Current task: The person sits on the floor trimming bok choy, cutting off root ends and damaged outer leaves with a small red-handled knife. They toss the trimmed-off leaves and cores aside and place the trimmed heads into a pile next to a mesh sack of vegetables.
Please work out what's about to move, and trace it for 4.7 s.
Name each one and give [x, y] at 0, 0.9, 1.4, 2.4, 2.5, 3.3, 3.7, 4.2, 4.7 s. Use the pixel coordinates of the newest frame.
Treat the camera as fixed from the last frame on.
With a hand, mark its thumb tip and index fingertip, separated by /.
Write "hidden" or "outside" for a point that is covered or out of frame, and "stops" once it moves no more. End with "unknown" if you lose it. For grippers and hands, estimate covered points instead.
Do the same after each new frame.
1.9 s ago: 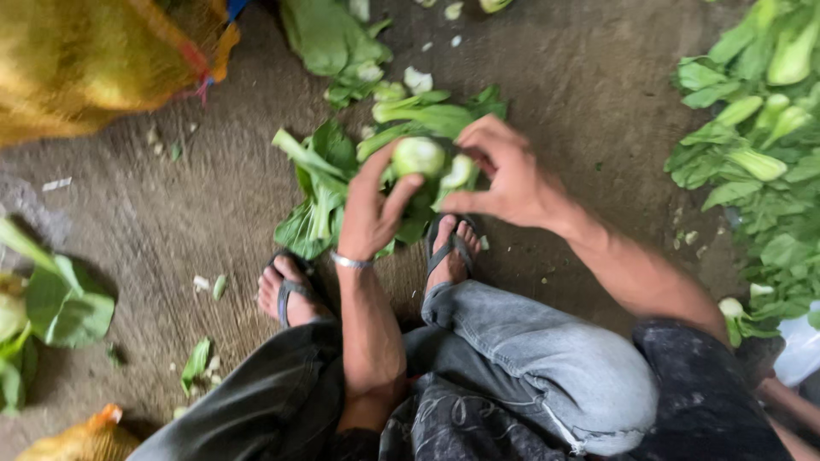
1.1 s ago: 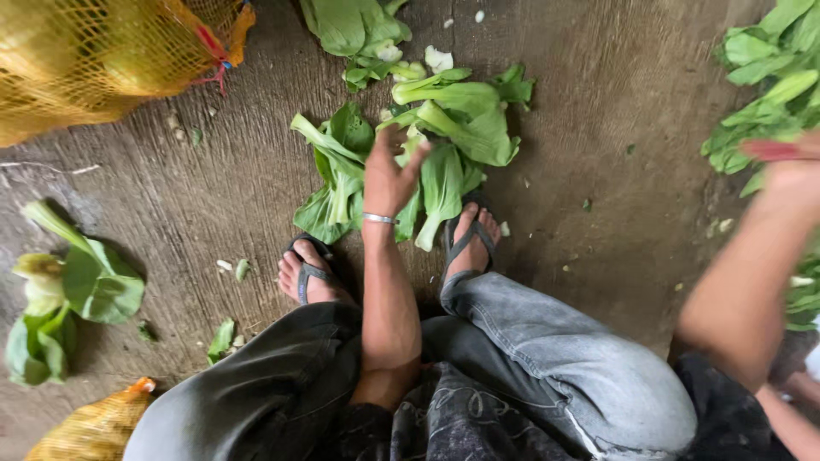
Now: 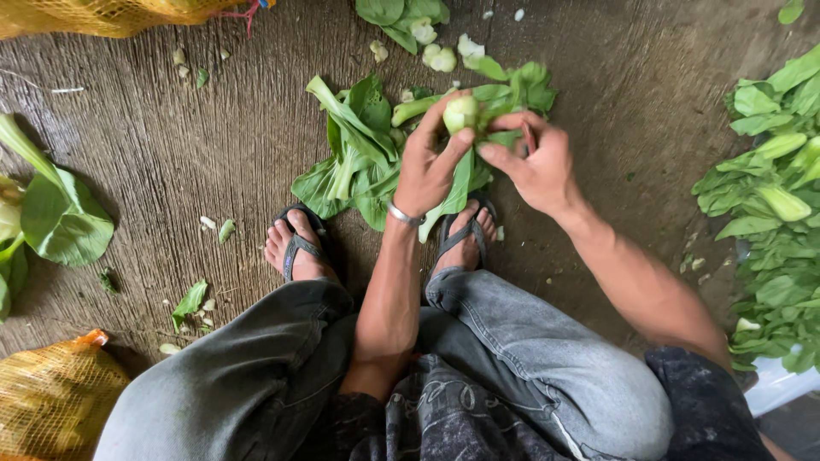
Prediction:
red-handled knife: [527, 138] [505, 157] [539, 143] [462, 34] [471, 46] [530, 130] [502, 168] [496, 160] [499, 154]
slender bok choy head: [464, 115] [474, 136] [494, 148] hidden hidden hidden hidden hidden hidden
leafy bok choy head: [400, 15] [400, 15] [400, 15] [400, 15] outside [400, 107] [456, 125] stops
left hand: [474, 136]/[467, 93] [470, 156]/[462, 122] [495, 170]/[486, 123] [420, 119]/[396, 98] [401, 121]/[376, 102] [450, 127]/[417, 82] [486, 145]/[437, 80] [484, 148]/[436, 91] [492, 155]/[439, 93]
right hand: [486, 149]/[496, 129] [503, 172]/[532, 154] [525, 169]/[532, 134] [461, 56]/[480, 34] outside [497, 147]/[512, 110] [510, 187]/[526, 144] [495, 180]/[512, 135] [500, 167]/[521, 127]

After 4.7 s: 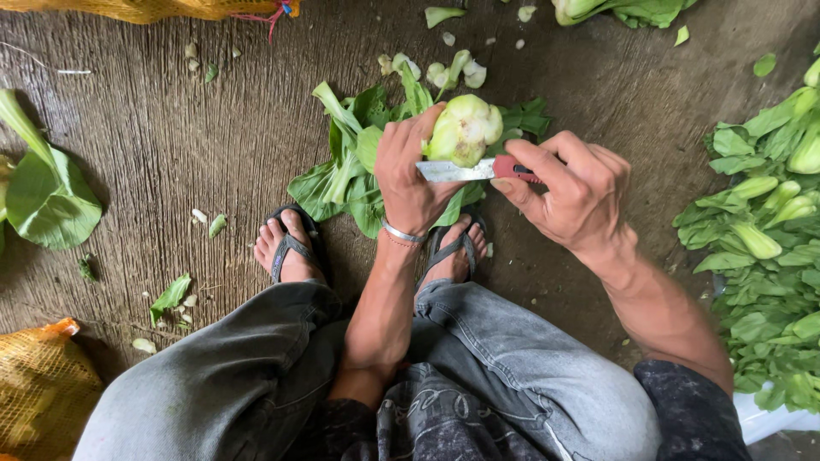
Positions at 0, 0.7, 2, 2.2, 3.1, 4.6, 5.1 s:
red-handled knife: [493, 168] [493, 159] [576, 113] [642, 104] hidden hidden hidden
leafy bok choy head: [461, 131] [456, 138] [412, 120] [378, 117] [528, 174] hidden hidden
orange mesh sack of bok choy: [147, 9] [147, 9] [147, 9] [147, 9] [147, 9] hidden outside
long bok choy leaf: hidden hidden [503, 124] [523, 97] hidden hidden hidden
left hand: [487, 169]/[441, 107] [470, 162]/[429, 113] [425, 146]/[381, 100] [359, 132]/[321, 98] [396, 123]/[378, 109] [325, 147]/[298, 130] [337, 147]/[316, 130]
right hand: [494, 180]/[515, 145] [491, 175]/[513, 147] [557, 124]/[571, 108] [621, 101]/[624, 89] [574, 154]/[576, 143] unknown

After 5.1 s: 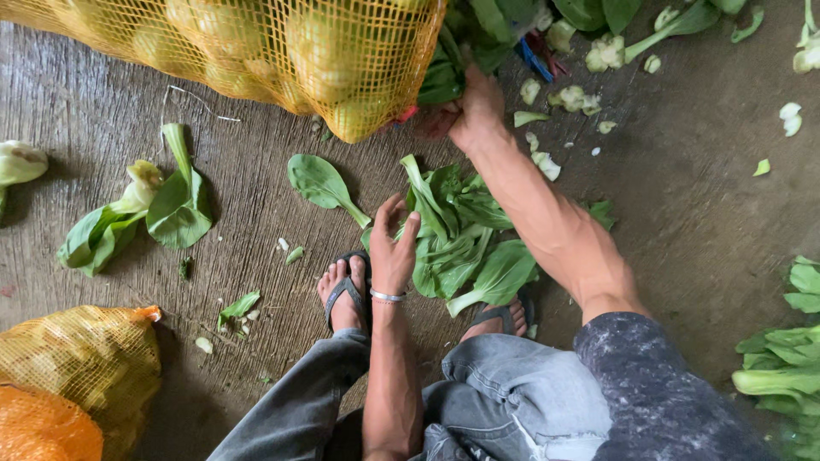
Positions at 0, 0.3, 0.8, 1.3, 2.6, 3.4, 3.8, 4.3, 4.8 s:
red-handled knife: hidden [451, 144] [548, 262] [658, 231] [611, 299] [619, 279] [619, 286] [584, 319] [583, 325]
orange mesh sack of bok choy: [275, 54] [285, 57] [383, 131] stops
pale green bok choy head: hidden hidden [424, 189] [441, 199] [565, 299] [547, 314] [539, 245] [547, 287] [545, 301]
rounded bok choy leaf: hidden hidden hidden hidden hidden [638, 348] [610, 305] stops
left hand: [415, 217]/[400, 198] [408, 219]/[391, 203] [423, 213]/[388, 193] [456, 209]/[406, 188] [564, 344]/[580, 269] [532, 325]/[571, 284] [533, 265]/[537, 223] [550, 333]/[566, 280] [543, 341]/[565, 287]
right hand: [469, 43]/[456, 48] [501, 76]/[472, 77] [576, 200]/[567, 203] [644, 218]/[648, 210] [581, 321]/[596, 284] [606, 281]/[587, 271] [602, 295]/[613, 270] [579, 329]/[604, 309] [573, 334]/[604, 319]

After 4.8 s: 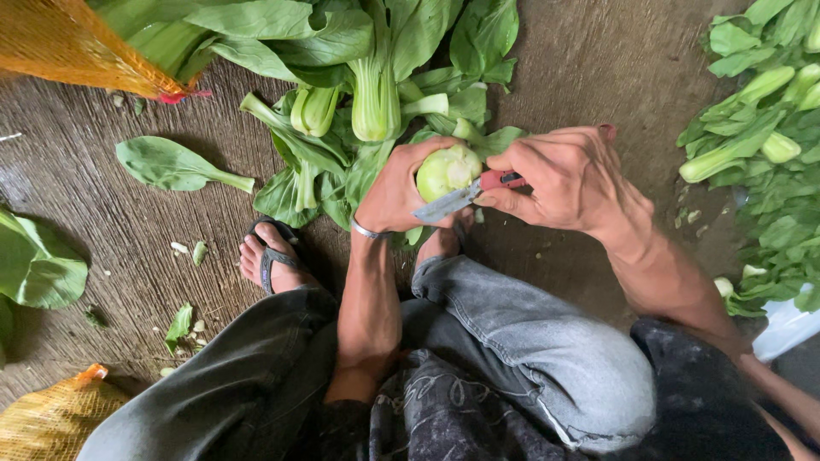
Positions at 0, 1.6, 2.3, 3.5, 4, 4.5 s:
red-handled knife: [484, 183] hidden [469, 156] [461, 160] [460, 163] [462, 174]
long-stalked bok choy head: [375, 100] [375, 100] [395, 79] [417, 133] [415, 140] [413, 156]
left hand: [461, 217]/[464, 150] [379, 113]/[360, 94] [378, 137]/[374, 96] [458, 183]/[414, 92] [457, 191]/[419, 101] [454, 188]/[407, 115]

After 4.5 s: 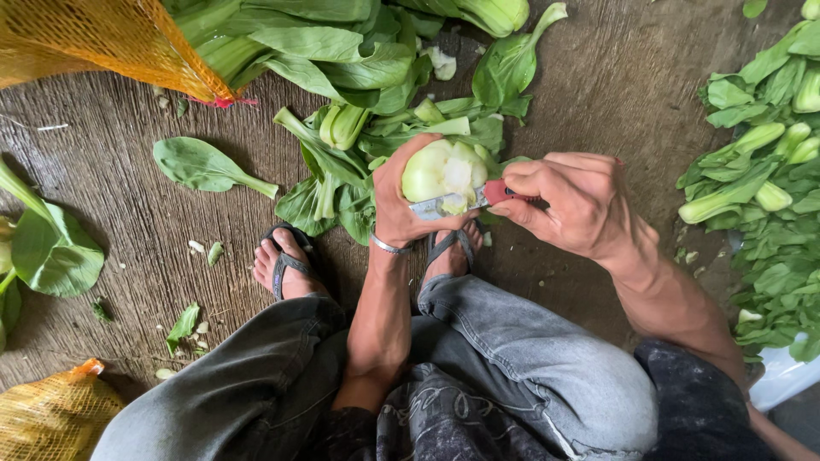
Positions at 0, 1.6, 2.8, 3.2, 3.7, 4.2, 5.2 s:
red-handled knife: [487, 193] outside [319, 45] [393, 30] [542, 183] [534, 180] [472, 174]
large bok choy head: hidden hidden outside [335, 31] [432, 116] [445, 132] [436, 137]
left hand: [474, 209]/[436, 138] [444, 170]/[415, 132] [324, 137]/[327, 135] [337, 132]/[335, 119] [459, 139]/[436, 95] [478, 163]/[389, 98] [474, 169]/[389, 111]
right hand: [492, 208]/[520, 183] outside [326, 76]/outside [411, 64]/[432, 39] [521, 208]/[533, 163] [522, 185]/[533, 147] [469, 185]/[503, 153]

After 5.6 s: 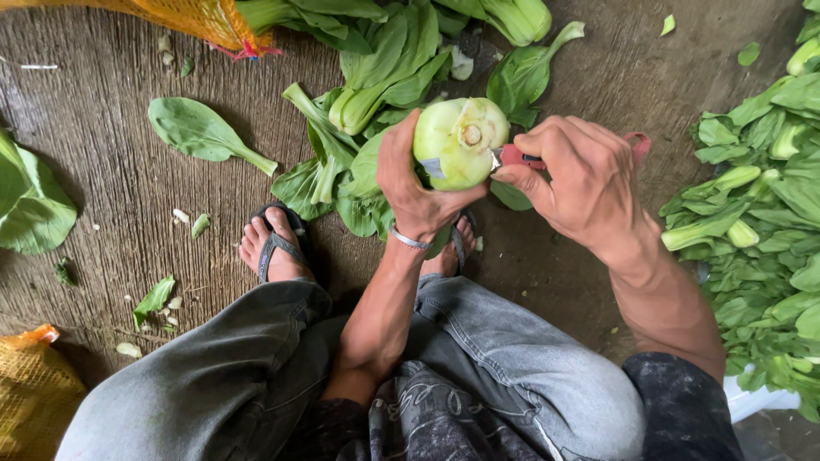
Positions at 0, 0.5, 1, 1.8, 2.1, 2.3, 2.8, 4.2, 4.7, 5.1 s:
red-handled knife: [504, 156] [615, 66] [582, 108] [558, 157] [575, 154] [589, 153] [541, 189] [520, 196] [619, 118] [498, 165]
large bok choy head: [460, 142] [491, 177] [504, 178] [508, 183] [531, 165] [532, 144] [456, 149] [476, 175] [493, 189] [473, 187]
left hand: [481, 169]/[418, 112] [509, 206]/[449, 135] [511, 218]/[487, 132] [499, 234]/[479, 141] [531, 216]/[450, 110] [518, 188]/[467, 127] [485, 201]/[451, 120] [484, 215]/[459, 133] [505, 237]/[483, 148] [489, 198]/[458, 148]
right hand: [494, 175]/[529, 143] [616, 68]/[633, 71] [535, 122]/[554, 97] [561, 229]/[524, 129] [569, 207]/[528, 128] [548, 197]/[549, 117] [523, 204]/[543, 150] [521, 215]/[536, 186] [623, 129]/[624, 120] [490, 181]/[471, 171]

